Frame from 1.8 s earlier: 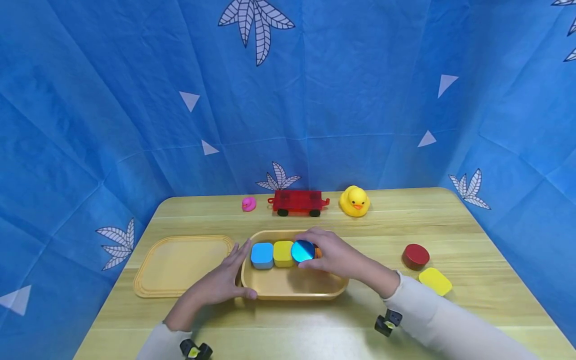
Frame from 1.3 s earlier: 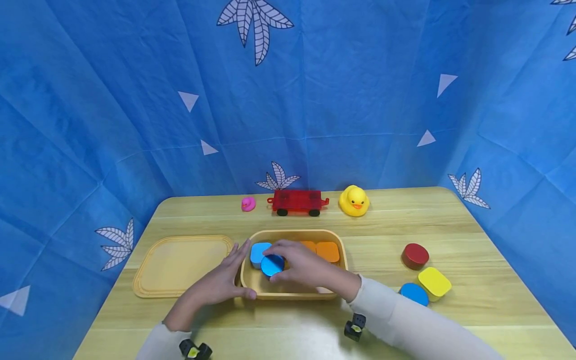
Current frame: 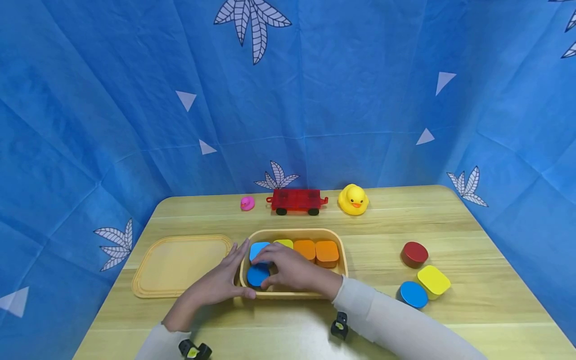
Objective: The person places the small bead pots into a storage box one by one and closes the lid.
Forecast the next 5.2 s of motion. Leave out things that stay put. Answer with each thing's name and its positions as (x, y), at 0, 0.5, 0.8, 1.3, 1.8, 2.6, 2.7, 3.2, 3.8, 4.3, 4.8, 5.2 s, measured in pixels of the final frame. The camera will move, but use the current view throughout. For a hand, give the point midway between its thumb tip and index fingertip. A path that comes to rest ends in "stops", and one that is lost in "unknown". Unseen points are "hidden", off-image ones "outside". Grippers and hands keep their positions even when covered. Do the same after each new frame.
round blue bead pot: (412, 296) (412, 296) (412, 296) (412, 296) (412, 296) (412, 296) (412, 296) (411, 296) (401, 291) (374, 277) (338, 265) (312, 263)
right hand: (258, 273) (264, 268) (275, 265) (299, 258) (332, 259) (392, 282) (397, 286) (405, 294) (395, 288) (369, 275) (333, 264) (307, 262)

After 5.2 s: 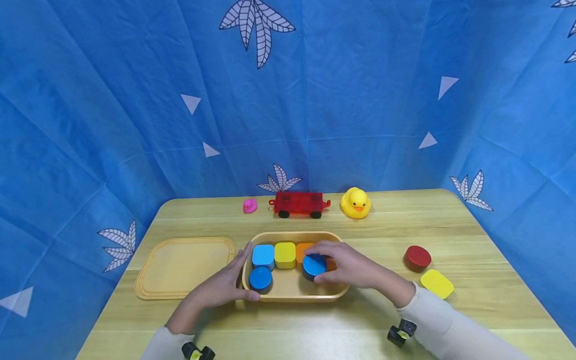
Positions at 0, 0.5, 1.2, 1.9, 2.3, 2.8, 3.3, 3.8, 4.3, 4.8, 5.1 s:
round blue bead pot: (314, 266) (293, 268) (283, 274) stops
round red bead pot: (418, 258) (418, 258) (418, 258) (418, 258) (418, 258) (418, 258) (418, 258) (418, 258) (416, 258) (410, 253) (394, 250)
right hand: (310, 265) (290, 267) (279, 276) (279, 276) (285, 267) (315, 258) (367, 244) (404, 248) (410, 255) (402, 249) (386, 247)

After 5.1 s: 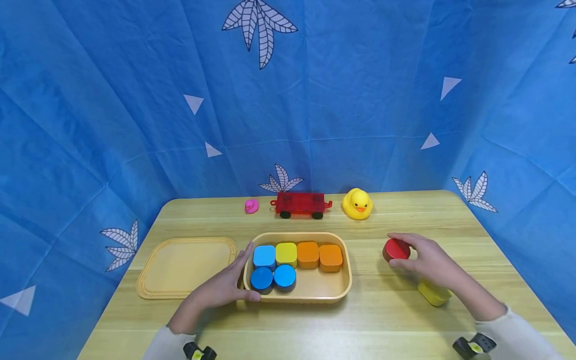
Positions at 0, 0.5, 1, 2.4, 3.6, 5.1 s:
round red bead pot: (396, 251) (361, 251) (330, 258) (314, 274) stops
right hand: (388, 248) (355, 249) (324, 258) (303, 272) (332, 263) (431, 280)

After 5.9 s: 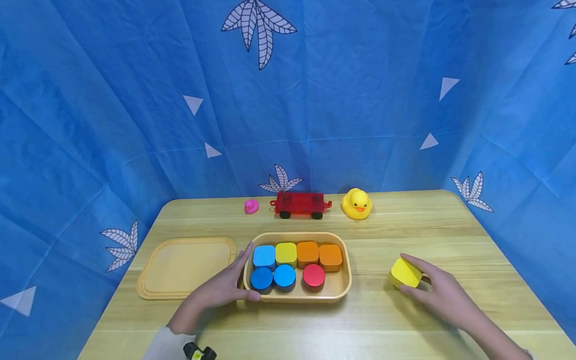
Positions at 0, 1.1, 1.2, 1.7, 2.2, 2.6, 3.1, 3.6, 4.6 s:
square yellow bead pot: (406, 274) (339, 265) (337, 266) (333, 273) (333, 274) (331, 277) stops
right hand: (399, 270) (339, 263) (337, 264) (332, 271) (331, 272) (331, 272) (333, 267) (293, 277) (211, 279)

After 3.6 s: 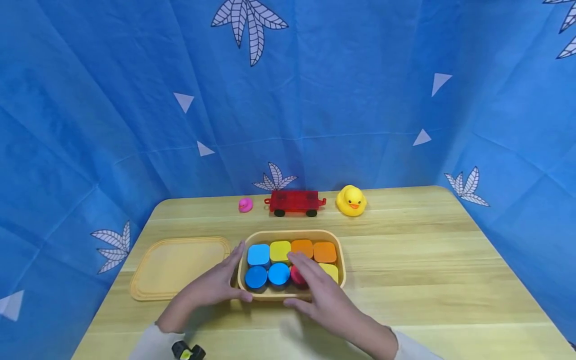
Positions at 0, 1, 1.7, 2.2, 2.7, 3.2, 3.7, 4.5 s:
beige storage box lid: (180, 268) (180, 268) (181, 268) (174, 271) (164, 262) (191, 243) (255, 227) (285, 240)
left hand: (253, 265) (158, 273) (147, 277) (135, 270) (120, 261) (137, 241) (189, 218) (236, 222)
right hand: (287, 276) (204, 279) (213, 276) (206, 278) (204, 271) (246, 247) (312, 230) (338, 222)

